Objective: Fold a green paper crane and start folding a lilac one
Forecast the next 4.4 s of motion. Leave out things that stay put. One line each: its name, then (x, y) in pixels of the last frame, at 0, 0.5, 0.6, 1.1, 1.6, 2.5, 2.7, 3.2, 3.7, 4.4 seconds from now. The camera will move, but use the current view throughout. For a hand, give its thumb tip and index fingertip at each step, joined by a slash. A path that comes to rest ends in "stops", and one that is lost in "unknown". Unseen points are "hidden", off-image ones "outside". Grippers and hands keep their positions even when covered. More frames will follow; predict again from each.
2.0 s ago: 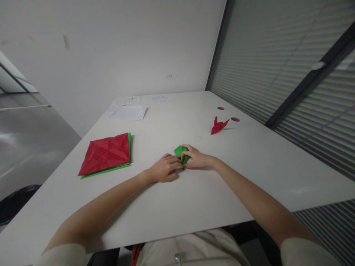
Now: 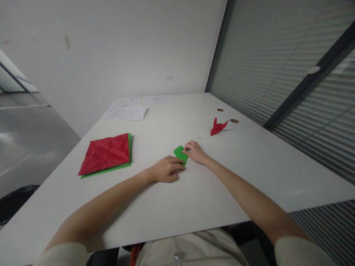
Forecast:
left hand: (176, 174)/(186, 171) (176, 173)/(186, 169) (176, 173)/(185, 170) (179, 176)/(188, 167) (179, 178)/(187, 167) (178, 167)/(179, 160) (177, 163)/(177, 160) (176, 165)/(180, 158) (177, 165)/(178, 159) (175, 164)/(176, 163)
right hand: (183, 151)/(184, 152) (184, 151)/(185, 152) (183, 151)/(184, 152) (183, 151)/(185, 151) (183, 152)/(186, 156) (189, 158)/(183, 159) (187, 162)/(180, 160) (181, 163)/(177, 164) (180, 160)/(177, 163) (181, 157)/(182, 157)

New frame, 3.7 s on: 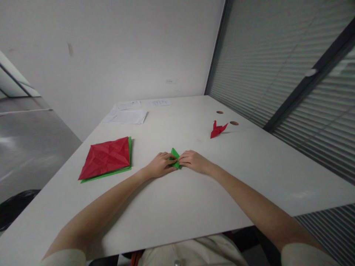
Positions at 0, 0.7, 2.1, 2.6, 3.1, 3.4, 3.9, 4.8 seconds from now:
left hand: (176, 169)/(178, 163) (175, 168)/(176, 167) (175, 163)/(177, 162) (177, 165)/(179, 164) (176, 167)/(177, 168) (176, 174)/(180, 165) (174, 172)/(176, 150) (175, 169)/(174, 167)
right hand: (180, 164)/(177, 167) (180, 161)/(182, 160) (182, 159)/(183, 158) (180, 157)/(184, 159) (184, 155)/(186, 156) (178, 161)/(175, 158) (178, 162)/(180, 161) (177, 163)/(176, 157)

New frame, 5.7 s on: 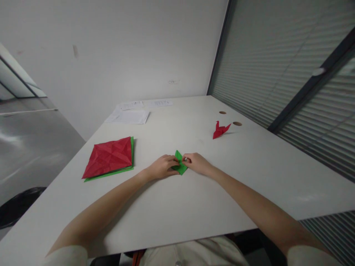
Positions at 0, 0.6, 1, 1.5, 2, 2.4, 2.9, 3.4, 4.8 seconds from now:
green origami paper: (180, 163) (177, 160) (177, 157) (177, 157) (177, 157) (177, 158) (177, 158) (176, 157) (177, 166)
left hand: (180, 175)/(180, 168) (178, 173)/(177, 164) (176, 164)/(176, 164) (176, 163)/(172, 164) (176, 163)/(172, 163) (177, 164)/(176, 157) (174, 162)/(180, 159) (174, 163)/(180, 160) (177, 176)/(177, 172)
right hand: (183, 163)/(182, 164) (181, 168)/(177, 165) (181, 166)/(179, 164) (181, 158)/(184, 159) (179, 157)/(184, 160) (178, 157)/(185, 160) (179, 157)/(186, 158) (181, 157)/(186, 157) (183, 168)/(180, 163)

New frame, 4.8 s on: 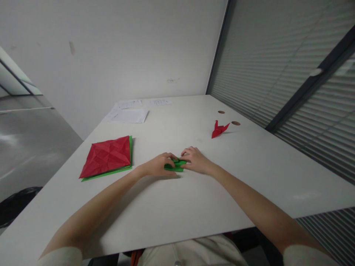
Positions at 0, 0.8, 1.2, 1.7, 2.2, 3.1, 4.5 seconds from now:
left hand: (176, 175)/(175, 171) (173, 173)/(176, 165) (170, 169)/(175, 159) (174, 168)/(175, 153) (169, 161)/(175, 157) (171, 159)/(168, 163) (171, 163)/(175, 160)
right hand: (181, 167)/(179, 162) (181, 173)/(183, 169) (183, 164)/(181, 164) (185, 157)/(184, 158) (182, 159)/(179, 158) (181, 158)/(184, 161) (180, 162)/(181, 162)

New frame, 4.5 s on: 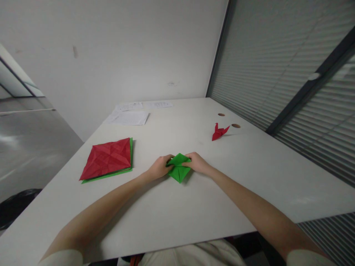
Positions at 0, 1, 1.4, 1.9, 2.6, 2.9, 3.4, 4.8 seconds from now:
green origami paper: (180, 168) (184, 160) (183, 163) (184, 173) (181, 168) (181, 169) (182, 170) (181, 173)
left hand: (172, 166)/(176, 162) (168, 151)/(169, 150) (173, 160)/(173, 158) (172, 180)/(179, 154) (176, 175)/(174, 146) (174, 165)/(177, 156) (171, 164)/(175, 157) (169, 166)/(170, 165)
right hand: (180, 165)/(182, 165) (186, 159)/(188, 161) (184, 160)/(186, 162) (182, 167)/(181, 167) (182, 165)/(181, 159) (181, 164)/(181, 163) (184, 163)/(181, 165) (182, 166)/(182, 166)

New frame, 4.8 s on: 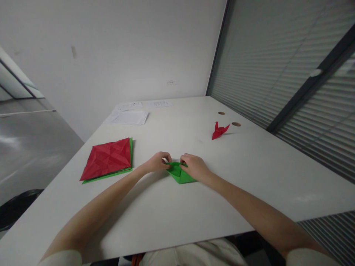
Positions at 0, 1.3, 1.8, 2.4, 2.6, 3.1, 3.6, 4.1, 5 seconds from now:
green origami paper: (180, 173) (175, 176) (167, 171) (173, 173) (173, 167) (177, 165) (180, 166) (181, 174) (172, 178)
left hand: (169, 166)/(170, 165) (173, 157)/(172, 156) (168, 150)/(166, 149) (168, 153)/(165, 144) (156, 148)/(159, 144) (166, 159)/(170, 161) (174, 162)/(172, 152) (179, 164)/(181, 161) (177, 160)/(179, 167)
right hand: (181, 166)/(182, 165) (174, 166)/(174, 163) (173, 165)/(170, 162) (176, 170)/(170, 156) (178, 166)/(174, 152) (180, 162)/(182, 161) (180, 161)/(182, 160) (179, 159)/(179, 156) (180, 153)/(182, 156)

